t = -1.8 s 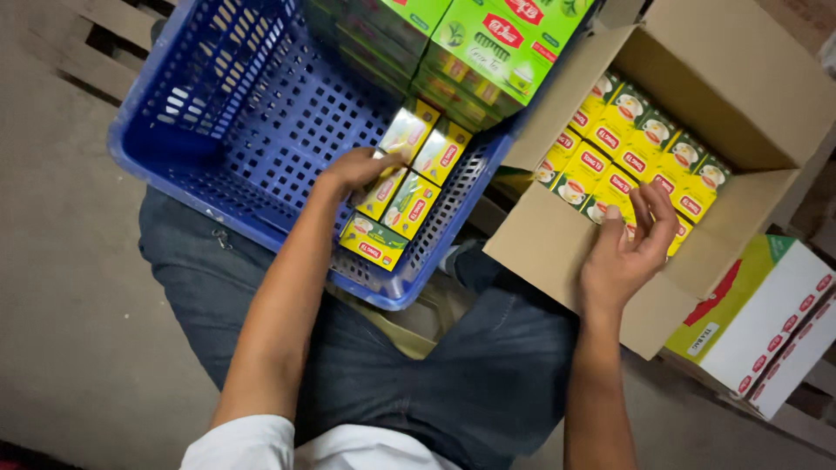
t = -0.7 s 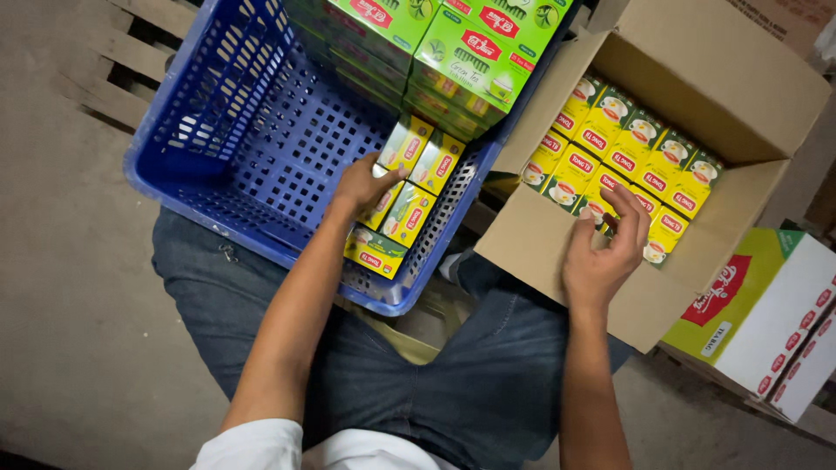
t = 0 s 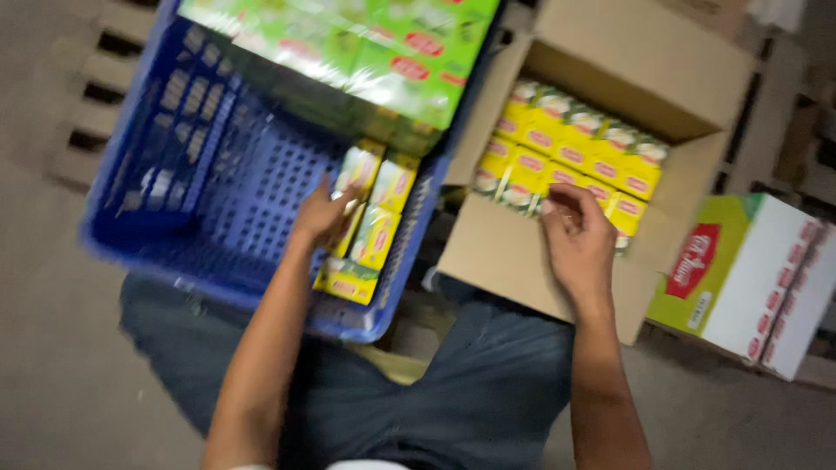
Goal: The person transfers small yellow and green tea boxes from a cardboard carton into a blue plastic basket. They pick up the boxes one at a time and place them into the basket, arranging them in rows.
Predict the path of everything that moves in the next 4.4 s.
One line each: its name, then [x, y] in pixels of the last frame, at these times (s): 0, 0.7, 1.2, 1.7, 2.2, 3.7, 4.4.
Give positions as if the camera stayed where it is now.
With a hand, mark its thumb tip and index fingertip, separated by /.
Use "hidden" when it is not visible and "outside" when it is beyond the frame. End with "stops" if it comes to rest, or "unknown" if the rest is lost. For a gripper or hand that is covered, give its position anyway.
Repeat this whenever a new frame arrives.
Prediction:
small yellow and green tea box: [590, 209] [590, 209] [583, 211] [614, 215] [621, 184] [389, 177] [403, 178]
left hand: [360, 186]/[329, 181] [334, 255]/[319, 227] [326, 247]/[315, 224] [326, 248]/[318, 224] [334, 254]/[328, 224] [387, 175]/[367, 164] [404, 172]/[385, 160]
right hand: [548, 209]/[554, 188] [569, 204]/[594, 175] [562, 189]/[597, 172] [613, 181]/[629, 164] [633, 171]/[634, 167] [472, 184]/[468, 158] [477, 180]/[470, 155]

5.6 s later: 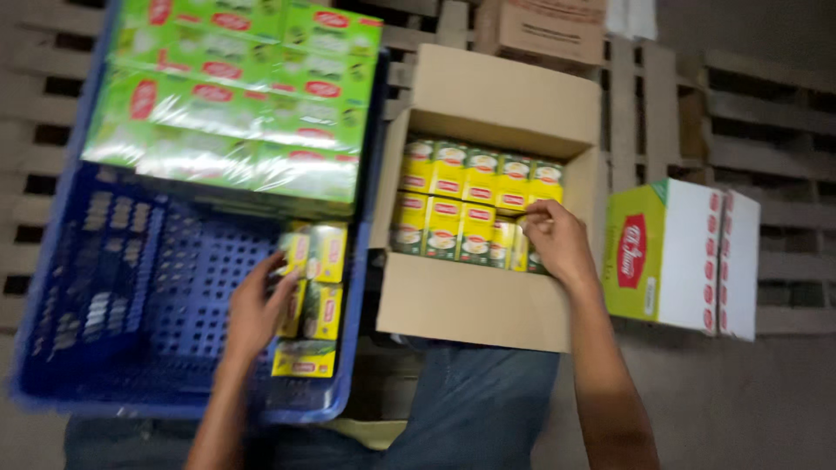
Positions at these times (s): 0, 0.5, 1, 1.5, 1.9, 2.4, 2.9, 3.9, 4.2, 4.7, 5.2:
small yellow and green tea box: [513, 184] [513, 184] [508, 184] [520, 181] [521, 190] [472, 215] [331, 296] [302, 245] stops
left hand: [297, 274]/[285, 254] [260, 303]/[257, 286] [273, 303]/[269, 284] [274, 300]/[267, 283] [270, 300]/[267, 281] [276, 298]/[277, 276] [323, 308]/[303, 257] [289, 241]/[286, 224] [328, 263]/[288, 224] [324, 257]/[285, 225] [269, 237]/[269, 232]
right hand: [527, 229]/[528, 209] [492, 219]/[512, 149] [491, 226]/[512, 157] [496, 217]/[504, 149] [541, 170]/[521, 176] [489, 184]/[488, 177] [344, 261]/[334, 249] [334, 257]/[342, 236] [345, 260]/[347, 233] [354, 274]/[352, 240] [387, 285]/[389, 265]

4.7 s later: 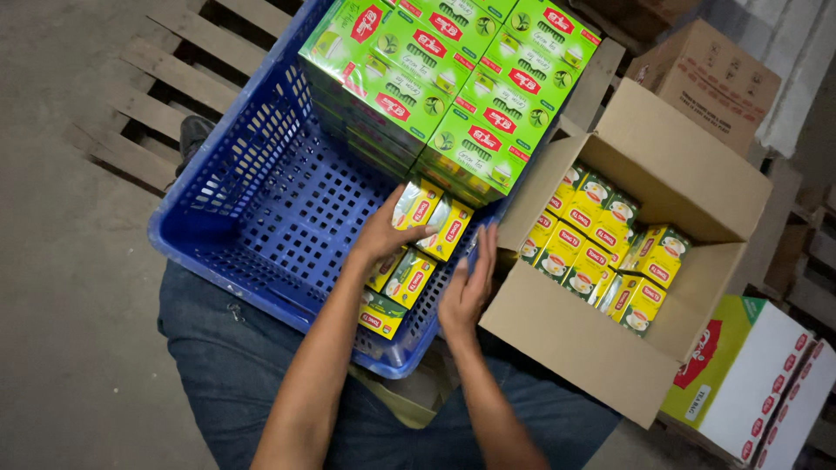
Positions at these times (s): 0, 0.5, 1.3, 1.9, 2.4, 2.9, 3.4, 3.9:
left hand: [440, 231]/[407, 186] [399, 192]/[389, 186] [413, 277]/[394, 205] [410, 280]/[380, 234] [414, 272]/[373, 227] [409, 210]/[387, 192] [438, 228]/[406, 205] [442, 229]/[411, 201]
right hand: [469, 260]/[482, 229] [477, 281]/[481, 263] [459, 276]/[450, 261] [464, 283]/[450, 268] [461, 280]/[453, 266] [466, 284]/[457, 268] [463, 282]/[454, 268] [452, 286]/[466, 269]

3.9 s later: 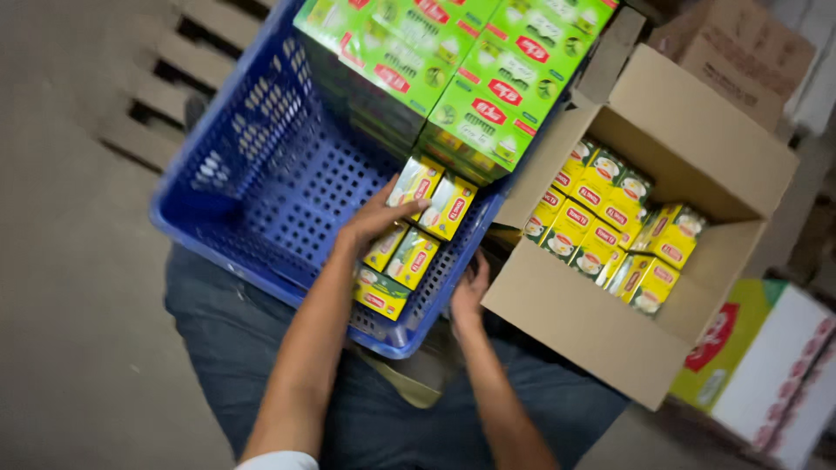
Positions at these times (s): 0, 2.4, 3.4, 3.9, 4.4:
small yellow and green tea box: [675, 235] [731, 218] [423, 244] [404, 248] [427, 258]
left hand: [447, 202]/[416, 175] [344, 224]/[344, 200] [427, 238]/[404, 188] [412, 248]/[384, 224] [432, 263]/[410, 236]
right hand: [459, 263]/[474, 246] [692, 209]/[760, 189] [500, 222]/[517, 188] [513, 220]/[539, 190] [514, 220]/[535, 194]

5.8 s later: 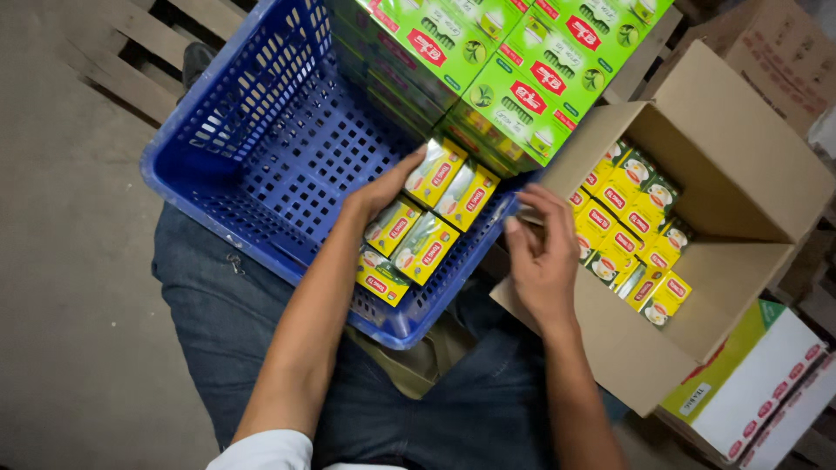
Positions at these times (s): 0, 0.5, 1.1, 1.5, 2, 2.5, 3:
left hand: [426, 138]/[424, 151] [415, 162]/[426, 164] [412, 159]/[404, 174] [394, 210]/[405, 209] [429, 231]/[392, 193] [423, 262]/[394, 194] [420, 257]/[396, 189]
right hand: [507, 221]/[519, 196] [437, 239]/[408, 170] [446, 231]/[420, 183] [442, 261]/[422, 185] stops

